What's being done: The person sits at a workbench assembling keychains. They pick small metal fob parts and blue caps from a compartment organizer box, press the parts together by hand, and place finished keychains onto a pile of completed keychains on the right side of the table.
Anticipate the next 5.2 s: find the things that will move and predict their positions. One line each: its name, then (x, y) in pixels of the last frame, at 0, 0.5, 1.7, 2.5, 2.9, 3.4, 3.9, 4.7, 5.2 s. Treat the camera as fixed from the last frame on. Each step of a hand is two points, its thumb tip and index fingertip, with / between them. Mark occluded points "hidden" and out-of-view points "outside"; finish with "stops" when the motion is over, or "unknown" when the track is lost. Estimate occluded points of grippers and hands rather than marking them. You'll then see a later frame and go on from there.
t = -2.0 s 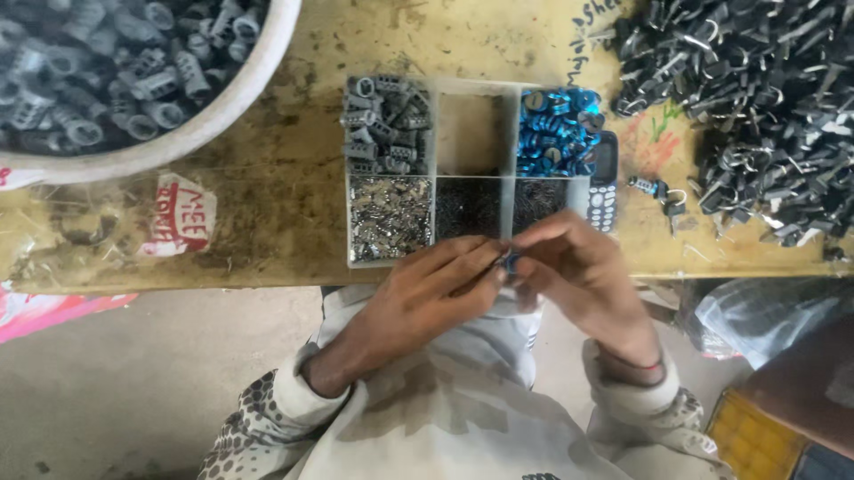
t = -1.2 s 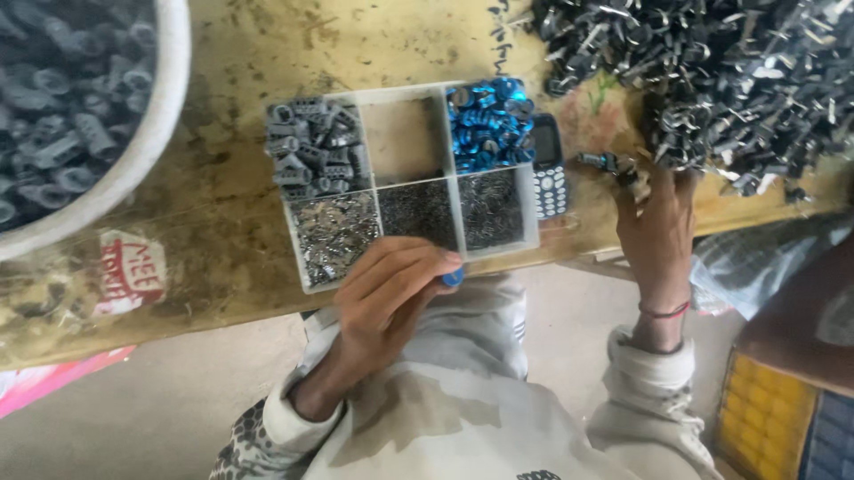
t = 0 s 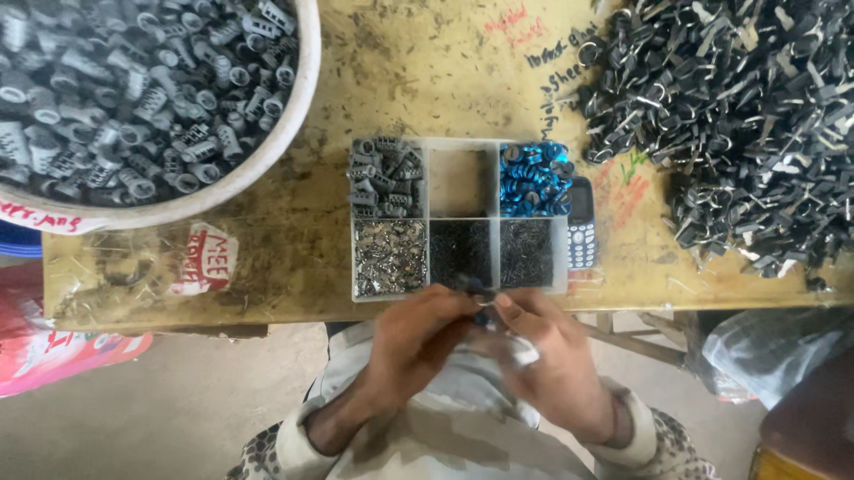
black keys on ring with lock barrel: (478, 296) (460, 306) hidden hidden hidden hidden hidden hidden hidden
left hand: (473, 326)/(475, 302) (467, 332)/(466, 324) (426, 289)/(423, 271) (470, 290)/(473, 265) (460, 297)/(462, 287) (459, 302)/(464, 292) (476, 293)/(484, 290) (456, 316)/(461, 309) (448, 331)/(451, 325)
right hand: (476, 339)/(504, 298) (472, 373)/(480, 307) (484, 260)/(479, 255) (490, 283)/(483, 273) (523, 276)/(524, 263) (543, 260)/(544, 248) (494, 302)/(498, 297) (468, 254)/(469, 227) (396, 227)/(407, 212)

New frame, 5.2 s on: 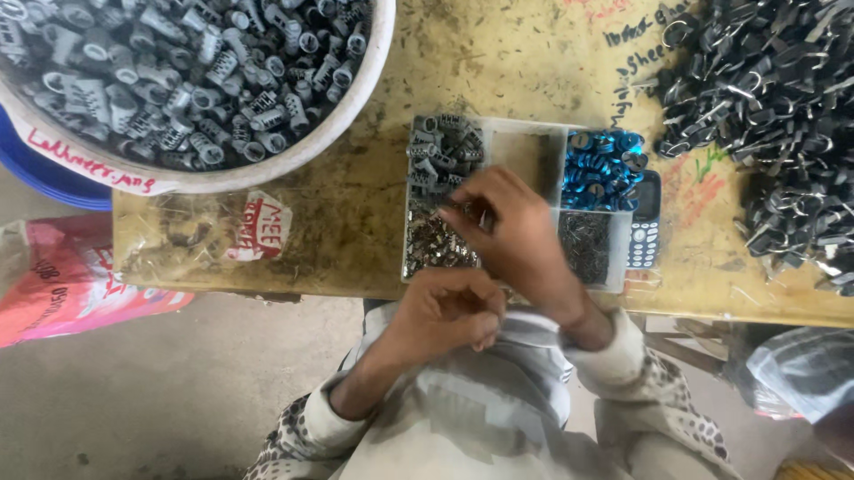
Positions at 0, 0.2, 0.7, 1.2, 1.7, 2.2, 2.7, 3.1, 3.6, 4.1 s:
grey slotted lock barrel: (438, 201) (504, 264) (523, 292) (537, 271) hidden hidden hidden hidden hidden hidden
left hand: (493, 321)/(497, 315) (484, 289)/(487, 286) (508, 301)/(502, 302) (529, 268)/(520, 271) (534, 272)/(534, 251) (530, 257)/(532, 247) (530, 259)/(527, 251) (529, 253)/(530, 248) (521, 288)/(541, 265) (522, 298)/(532, 285)
right hand: (449, 210)/(462, 195) (511, 286)/(504, 244) (542, 291)/(524, 273) (573, 265)/(549, 244) (564, 249)/(563, 212) (592, 171)/(593, 161) (593, 175)/(595, 162) (615, 154)/(622, 147) (576, 276)/(574, 246) (571, 267)/(560, 245)

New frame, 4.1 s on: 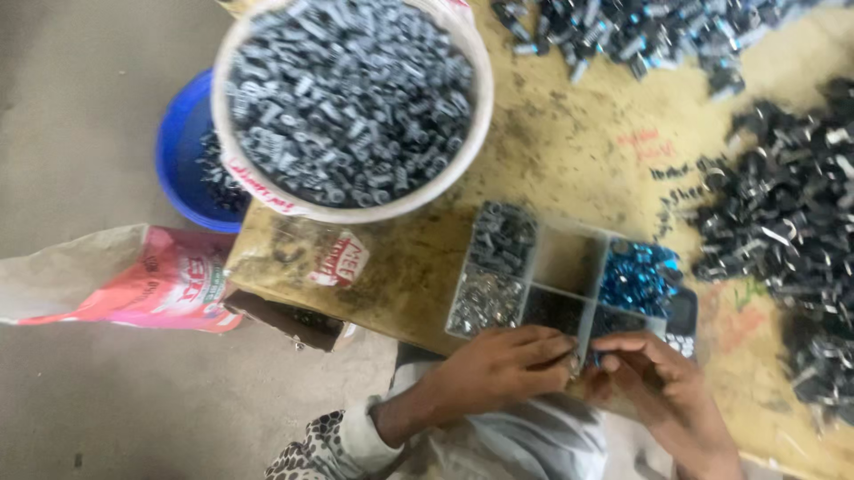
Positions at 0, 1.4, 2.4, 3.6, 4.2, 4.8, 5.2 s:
shiny blue cap: (595, 359) (561, 331) hidden hidden hidden hidden hidden
left hand: (552, 385)/(562, 374) (559, 340)/(563, 318) (555, 387)/(572, 368) (480, 336)/(498, 308) (496, 334)/(487, 320) (551, 341)/(558, 331) (552, 353)/(555, 339)
right hand: (604, 374)/(595, 349) (769, 326)/(778, 323) (612, 396)/(598, 345) (553, 354)/(551, 330) (555, 346)/(553, 327) (575, 344)/(556, 333) (574, 358)/(578, 348)

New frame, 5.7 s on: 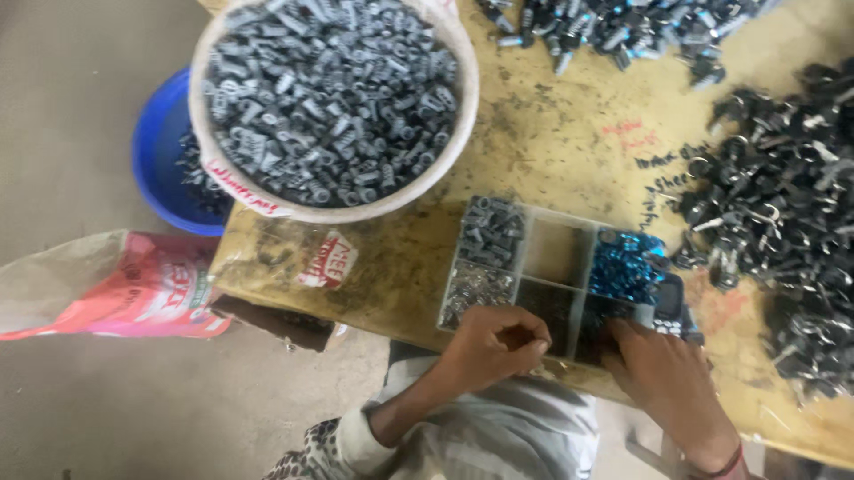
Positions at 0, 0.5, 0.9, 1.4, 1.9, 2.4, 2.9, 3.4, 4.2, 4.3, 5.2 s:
grey slotted lock barrel: hidden hidden hidden hidden hidden (560, 350) (553, 369) (553, 380) (549, 373) (556, 377) hidden
left hand: (541, 345)/(544, 336) (540, 367)/(543, 358) (554, 367)/(563, 365) (555, 386)/(562, 381) (525, 372)/(529, 366) (533, 366)/(537, 362) (538, 368)/(531, 366) (537, 386)/(525, 383) (542, 379)/(547, 361) (549, 384)/(554, 368) (535, 379)/(553, 367)
right hand: (610, 351)/(612, 320) (625, 360)/(630, 352) (572, 387)/(581, 376) (567, 395)/(570, 383) (492, 265)/(500, 245) (564, 368)/(559, 329) (566, 371)/(558, 354) (565, 383)/(556, 368) (609, 323)/(605, 308) (617, 282)/(629, 274) (623, 395)/(621, 357)

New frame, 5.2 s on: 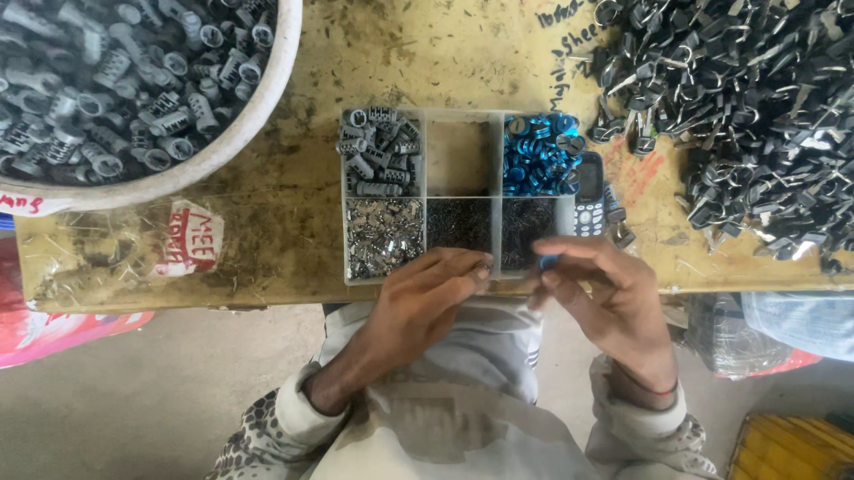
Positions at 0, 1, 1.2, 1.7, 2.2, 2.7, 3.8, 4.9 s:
grey slotted lock barrel: (611, 199) (611, 199) (611, 199) (610, 202) (461, 245) (486, 259) hidden hidden
pair of black keys on ring: (621, 229) (621, 229) (621, 229) (623, 236) (514, 256) (512, 303) hidden hidden
shiny blue cap: (547, 263) (493, 291) (485, 281) (483, 272) hidden hidden hidden hidden
left hand: (462, 292)/(476, 277) (466, 305)/(486, 277) (478, 286)/(487, 265) (480, 280)/(480, 259) (469, 290)/(484, 266) (488, 317)/(482, 310) (403, 252)/(401, 230) (465, 284)/(470, 274)
right hand: (549, 284)/(541, 247) (489, 300)/(500, 270) (572, 289)/(570, 258) (621, 246)/(646, 232) (507, 277)/(551, 257) (503, 350)/(499, 279) (478, 243)/(478, 231) (495, 288)/(486, 257)

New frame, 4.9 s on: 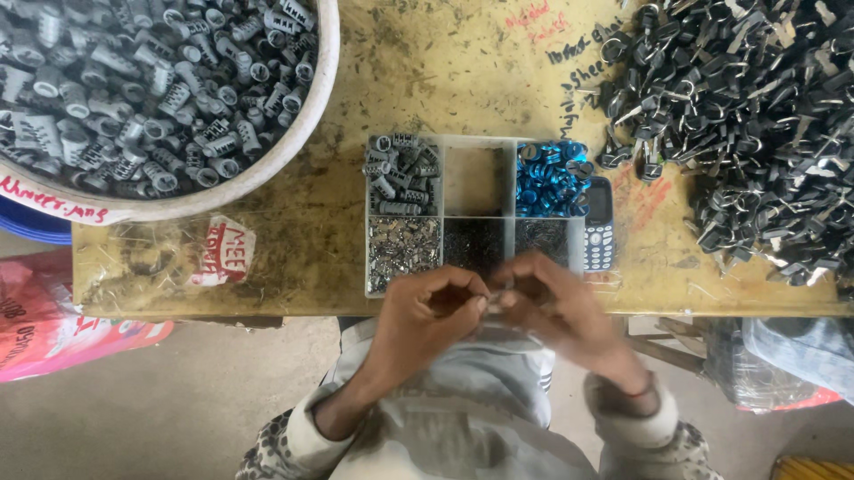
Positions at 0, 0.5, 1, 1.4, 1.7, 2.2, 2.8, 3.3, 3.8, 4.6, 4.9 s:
tiny silver metal part: (488, 301) (493, 301) (497, 301) (500, 301) (499, 303) (507, 310) (506, 300) (499, 297) (505, 304) hidden hidden
left hand: (478, 304)/(483, 294) (475, 301)/(480, 293) (483, 303)/(486, 299) (489, 302)/(493, 295) (488, 311)/(491, 301) (493, 315)/(498, 307) (493, 304)/(498, 294) (489, 300)/(493, 293) (494, 307)/(499, 297) (460, 317)/(462, 313) (457, 315)/(459, 311)
right hand: (507, 309)/(498, 278) (560, 266)/(553, 252) (569, 266)/(566, 254) (506, 319)/(511, 309) (506, 321)/(506, 316) (514, 314)/(509, 312) (514, 303)/(506, 303) (509, 303)/(506, 302) (508, 308)/(510, 300) (475, 278)/(467, 260) (406, 175)/(407, 153)

